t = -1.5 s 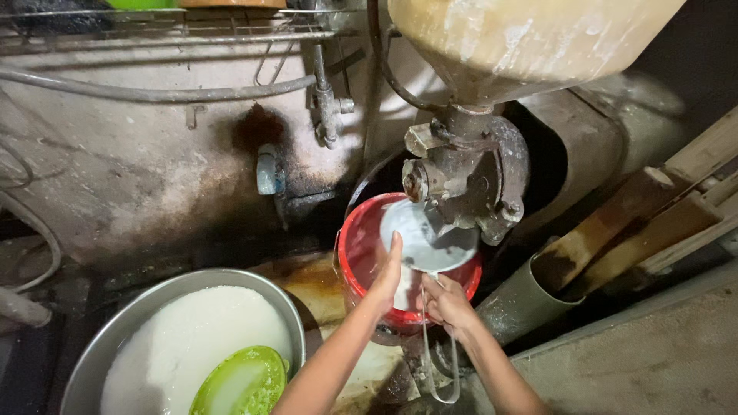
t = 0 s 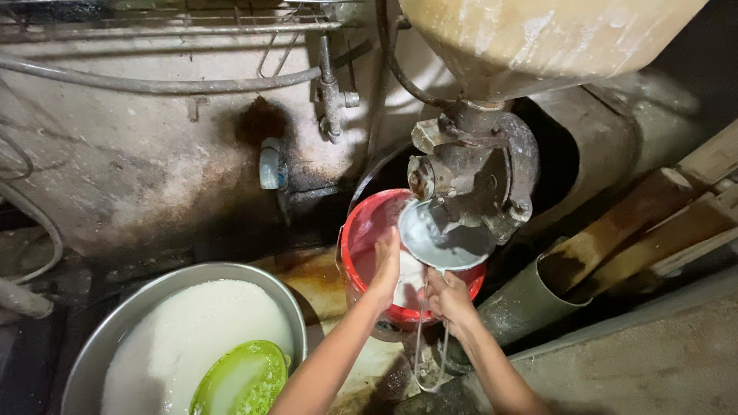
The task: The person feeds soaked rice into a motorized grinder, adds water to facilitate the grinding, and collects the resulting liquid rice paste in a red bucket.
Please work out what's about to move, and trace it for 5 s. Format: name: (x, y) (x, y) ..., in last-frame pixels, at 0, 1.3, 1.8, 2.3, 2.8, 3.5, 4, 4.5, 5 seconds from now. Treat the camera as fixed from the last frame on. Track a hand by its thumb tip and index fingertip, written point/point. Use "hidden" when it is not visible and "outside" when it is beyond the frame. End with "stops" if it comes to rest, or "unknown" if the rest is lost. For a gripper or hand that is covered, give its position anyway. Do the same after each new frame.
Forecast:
metal sieve with wire handle: (444, 242) (447, 245) (448, 244) (447, 239) (444, 238) (430, 242) (428, 241) (437, 239) (439, 239)

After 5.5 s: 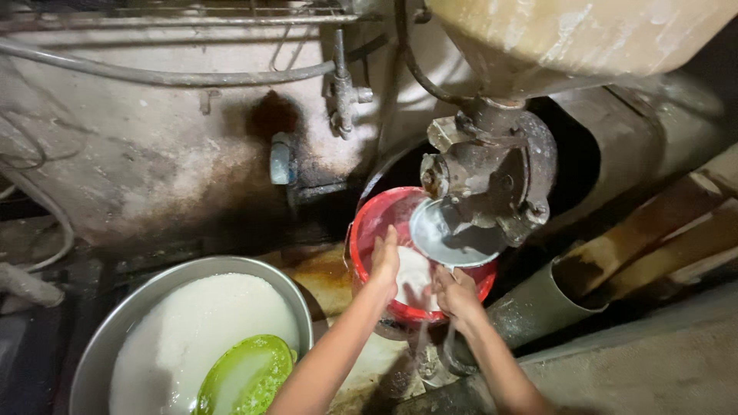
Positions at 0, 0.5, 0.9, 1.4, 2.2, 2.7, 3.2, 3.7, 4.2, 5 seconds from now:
metal sieve with wire handle: (455, 241) (456, 240) (439, 237) (448, 238) (450, 239) (461, 241) (460, 240) (456, 239) (451, 239) (447, 231)
left hand: (394, 224)/(378, 240) (399, 231)/(380, 243) (396, 232)/(379, 237) (396, 231)/(378, 236) (396, 233)/(380, 237) (395, 232)/(414, 237) (398, 232)/(393, 227) (398, 230)/(388, 228) (400, 227)/(387, 236) (406, 227)/(400, 231)

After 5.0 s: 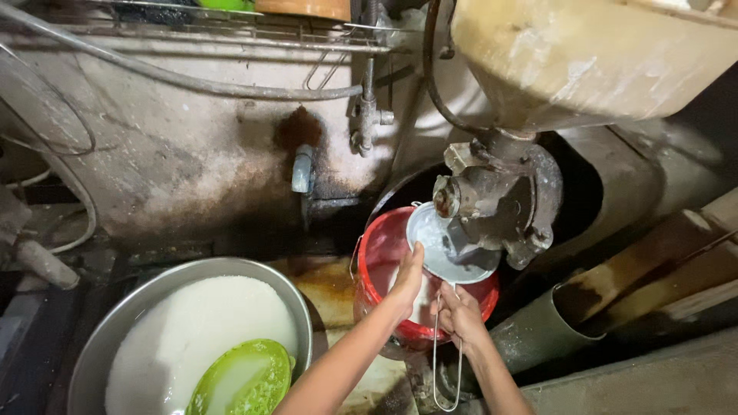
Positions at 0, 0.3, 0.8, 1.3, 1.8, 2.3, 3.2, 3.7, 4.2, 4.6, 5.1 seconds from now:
metal sieve with wire handle: (454, 251) (452, 253) (450, 255) (462, 258) (459, 259) (446, 258) (460, 261) (451, 262) (450, 263) (467, 265) (464, 269)
left hand: (417, 242)/(409, 247) (413, 241)/(409, 242) (407, 244)/(408, 249) (410, 241)/(401, 247) (414, 238)/(396, 248) (411, 240)/(392, 249) (409, 239)/(395, 254) (411, 241)/(404, 251) (417, 243)/(407, 256) (414, 240)/(403, 250) (413, 249)/(409, 269)
right hand: (443, 283)/(439, 297) (441, 287)/(441, 292) (438, 287)/(438, 294) (446, 286)/(445, 293) (450, 287)/(444, 297) (442, 290)/(438, 302) (450, 288)/(446, 298) (445, 295)/(444, 304) (446, 295)/(446, 307) (452, 290)/(451, 301) (450, 298)/(452, 308)

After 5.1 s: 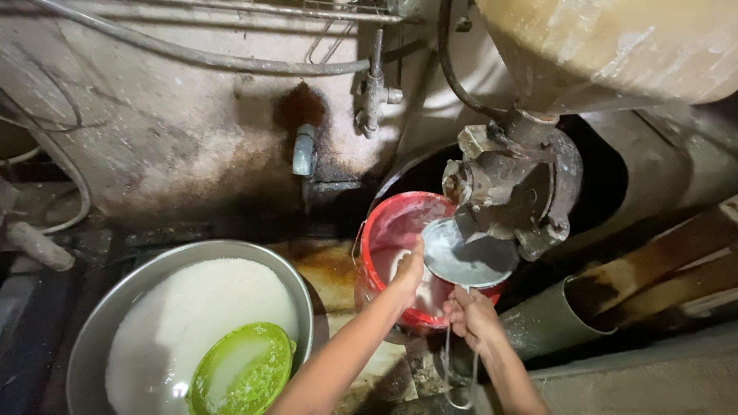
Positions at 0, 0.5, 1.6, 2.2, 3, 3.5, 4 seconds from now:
metal sieve with wire handle: (468, 257) (472, 258) (465, 244) (459, 247) (454, 247) (459, 249) (469, 249)
left hand: (417, 236)/(412, 256) (420, 238)/(426, 261) (421, 220)/(416, 237) (419, 232)/(423, 248) (419, 235)/(404, 250) (422, 235)/(419, 250) (422, 231)/(429, 243)
right hand: (454, 286)/(455, 296) (461, 288)/(462, 299) (450, 268)/(445, 276) (447, 278)/(448, 290) (447, 280)/(444, 293) (449, 282)/(446, 293) (452, 274)/(448, 285)

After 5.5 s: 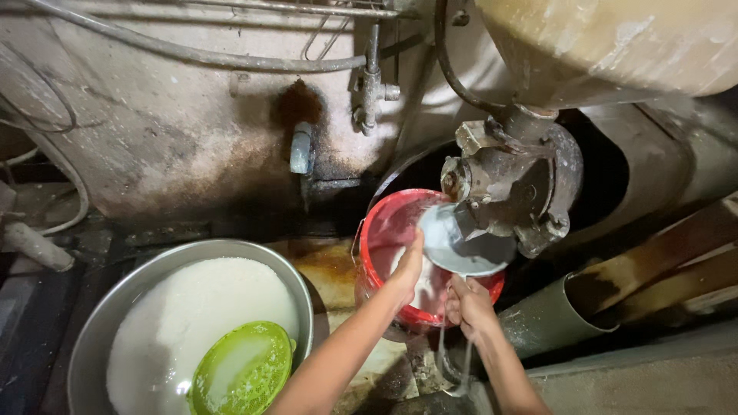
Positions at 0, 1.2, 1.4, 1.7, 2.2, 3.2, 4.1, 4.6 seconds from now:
metal sieve with wire handle: (466, 247) (453, 244) (462, 245) (452, 240) (462, 245) (468, 243) (455, 247) (469, 251)
left hand: (419, 227)/(420, 239) (420, 231)/(403, 246) (419, 227)/(423, 236) (429, 224)/(418, 245) (432, 219)/(416, 242) (425, 221)/(411, 241) (422, 231)/(412, 247) (418, 230)/(424, 247)
right hand: (453, 277)/(453, 287) (449, 279)/(446, 290) (449, 273)/(446, 283) (444, 272)/(438, 281) (449, 271)/(443, 279) (452, 268)/(447, 277) (445, 280)/(444, 293) (452, 282)/(452, 292)

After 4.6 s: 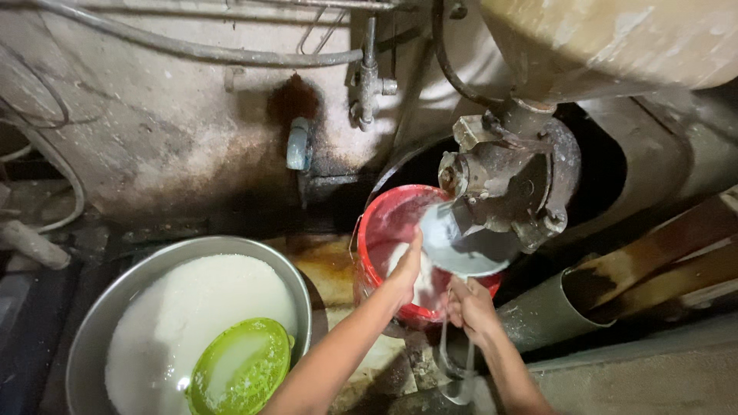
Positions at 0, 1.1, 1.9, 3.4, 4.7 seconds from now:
metal sieve with wire handle: (468, 248) (456, 243) (450, 241) (467, 246) (453, 239)
left hand: (417, 227)/(423, 244) (417, 225)/(416, 240) (416, 224)/(407, 238) (413, 223)/(420, 238) (415, 222)/(406, 235)
right hand: (451, 279)/(451, 289) (442, 277)/(440, 285) (440, 274)/(434, 286) (452, 271)/(445, 282) (445, 268)/(439, 280)

